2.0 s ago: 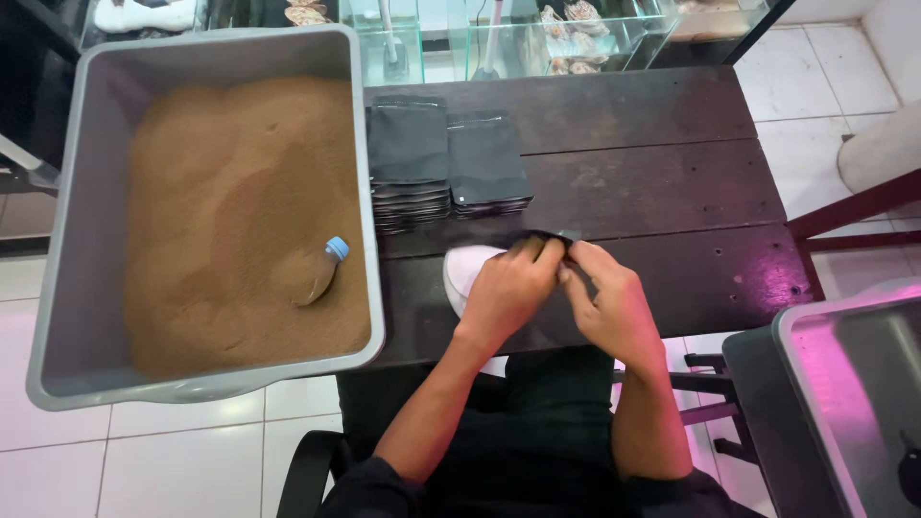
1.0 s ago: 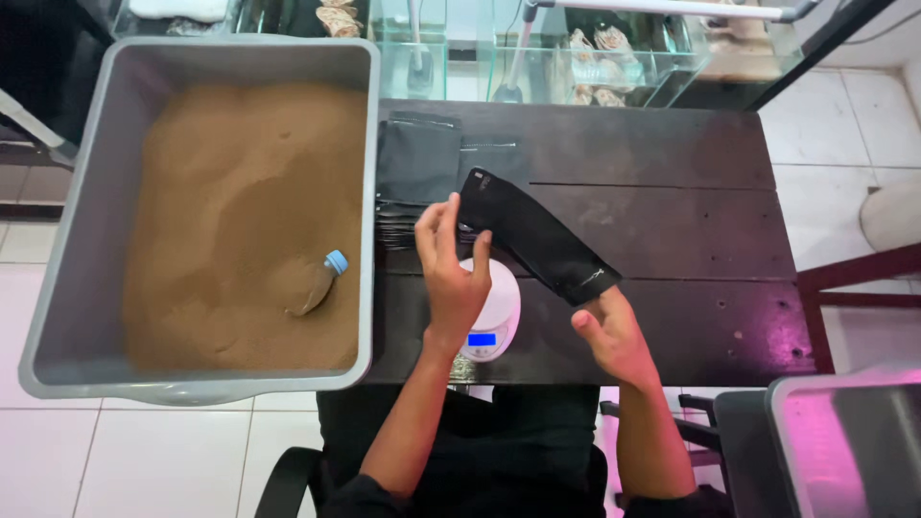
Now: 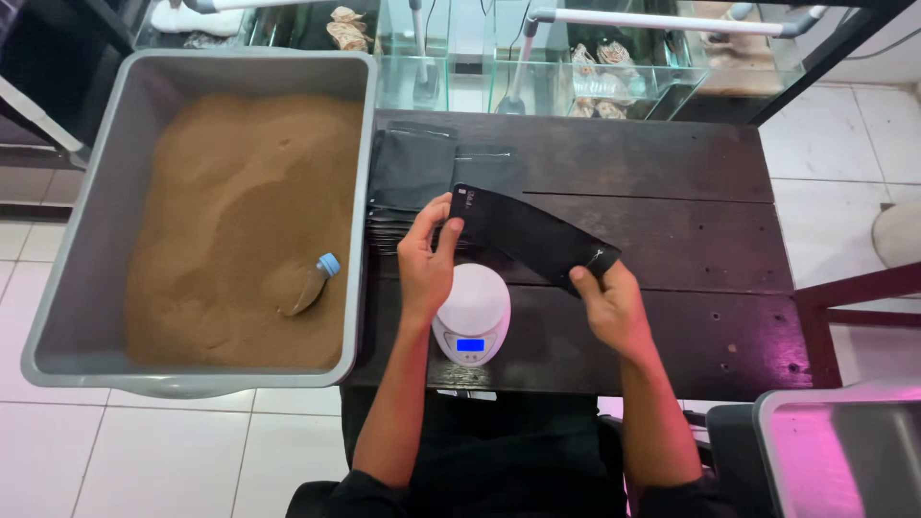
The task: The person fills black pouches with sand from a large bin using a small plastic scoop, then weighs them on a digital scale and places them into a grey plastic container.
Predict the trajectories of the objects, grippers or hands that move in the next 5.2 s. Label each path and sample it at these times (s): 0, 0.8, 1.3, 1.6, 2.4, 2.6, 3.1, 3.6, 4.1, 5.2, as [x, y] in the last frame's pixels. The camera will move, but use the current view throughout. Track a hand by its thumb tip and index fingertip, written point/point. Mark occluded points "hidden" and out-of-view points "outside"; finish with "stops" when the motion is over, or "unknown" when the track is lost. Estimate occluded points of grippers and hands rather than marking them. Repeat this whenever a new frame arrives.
black stand-up pouch: [532, 236] [525, 254] [535, 249] [532, 250] [517, 246] [516, 246] [516, 250] [510, 245] [494, 248] [517, 279]
left hand: [456, 219]/[455, 214] [434, 247]/[438, 232] [449, 250]/[457, 244] [447, 250]/[454, 250] [437, 234]/[440, 237] [432, 236]/[437, 247] [418, 243]/[443, 248] [417, 262]/[424, 258] [422, 255]/[427, 255] [540, 319]/[521, 224]
right hand: [579, 266]/[572, 252] [587, 275]/[578, 268] [587, 263]/[581, 252] [585, 258]/[576, 252] [574, 272]/[584, 294] [585, 267]/[583, 288] [560, 291]/[569, 309] [600, 274]/[580, 242] [569, 319]/[558, 268] [537, 321]/[536, 295]

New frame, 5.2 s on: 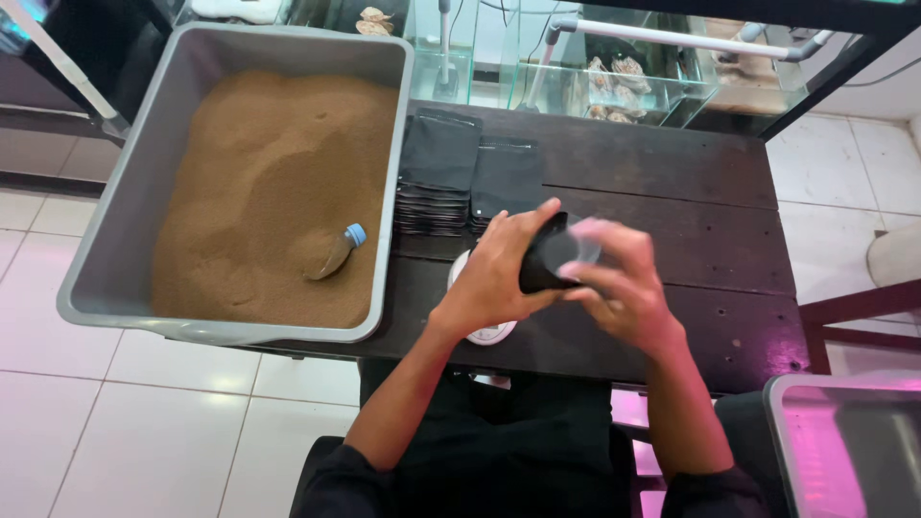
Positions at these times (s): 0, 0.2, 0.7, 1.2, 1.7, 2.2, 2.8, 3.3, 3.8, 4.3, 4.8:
black stand-up pouch: [548, 255] [529, 236] [307, 206] [202, 185] [233, 206] [274, 216] [249, 208] [242, 206] [268, 214] [257, 213] [251, 211]
clear plastic scoop with blue cap: [332, 253] [332, 253] [333, 247] [334, 242] [342, 188] [308, 167] [343, 172] [334, 219] [298, 147] [320, 127] [331, 235]
left hand: [565, 298]/[556, 201] [561, 284]/[522, 181] [371, 241]/[261, 144] [260, 199]/[144, 141] [291, 215]/[185, 161] [325, 237]/[245, 165] [300, 217]/[205, 168] [294, 216]/[194, 165] [319, 231]/[235, 169] [305, 223]/[219, 172] [304, 221]/[213, 171]
right hand: [566, 294]/[566, 270] [543, 312]/[589, 203] [389, 260]/[364, 174] [361, 244]/[358, 233] [371, 192]/[365, 169] [344, 172]/[305, 146] [366, 160]/[350, 155] [345, 228]/[329, 212] [330, 152]/[298, 124] [345, 117]/[320, 111] [344, 246]/[334, 235]

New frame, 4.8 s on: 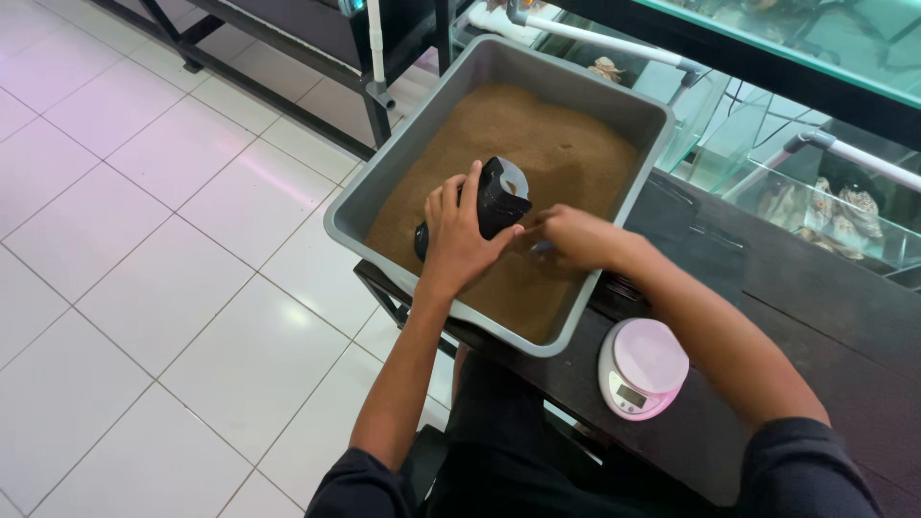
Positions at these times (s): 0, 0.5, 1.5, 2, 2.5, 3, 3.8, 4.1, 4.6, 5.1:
clear plastic scoop with blue cap: [528, 250] [573, 161] [522, 266] [576, 153] [576, 171] [526, 269] [544, 154] [530, 250] [570, 202] [535, 166]
right hand: [539, 266]/[533, 252] [601, 175]/[586, 133] [531, 282]/[515, 269] [605, 168]/[588, 127] [601, 176]/[586, 164] [548, 269]/[535, 248] [581, 156]/[566, 137] [553, 256]/[555, 258] [587, 208]/[571, 183] [570, 172]/[551, 146]

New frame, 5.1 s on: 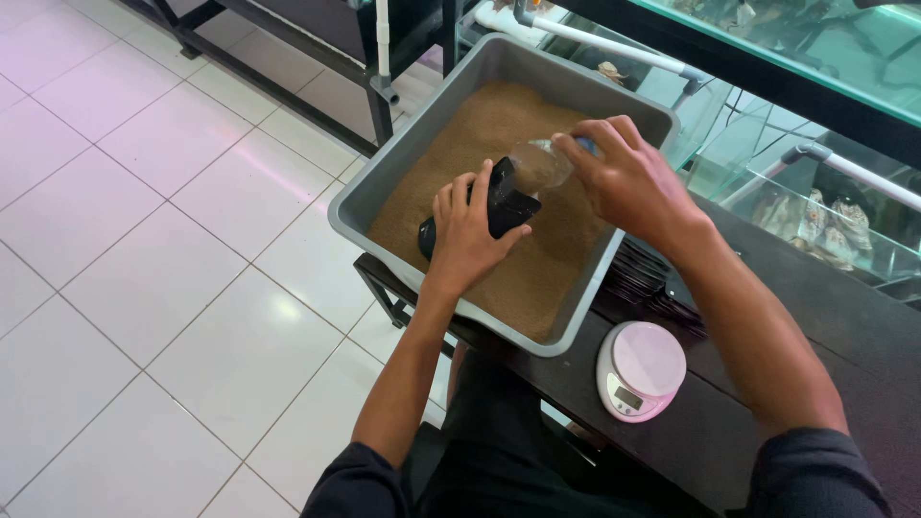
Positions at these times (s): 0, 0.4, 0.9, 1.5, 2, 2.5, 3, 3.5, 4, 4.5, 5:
clear plastic scoop with blue cap: [544, 164] [551, 239] [563, 239] [545, 164] [529, 274] [582, 196] [547, 151] [519, 265] [589, 165] [563, 144] [523, 270]
right hand: [579, 171]/[561, 144] [578, 221]/[575, 226] [572, 250]/[562, 223] [581, 174]/[563, 145] [544, 278]/[548, 277] [602, 207]/[595, 182] [588, 157]/[567, 132] [520, 286]/[524, 269] [613, 177]/[602, 145] [593, 149]/[581, 125] [532, 290]/[528, 272]

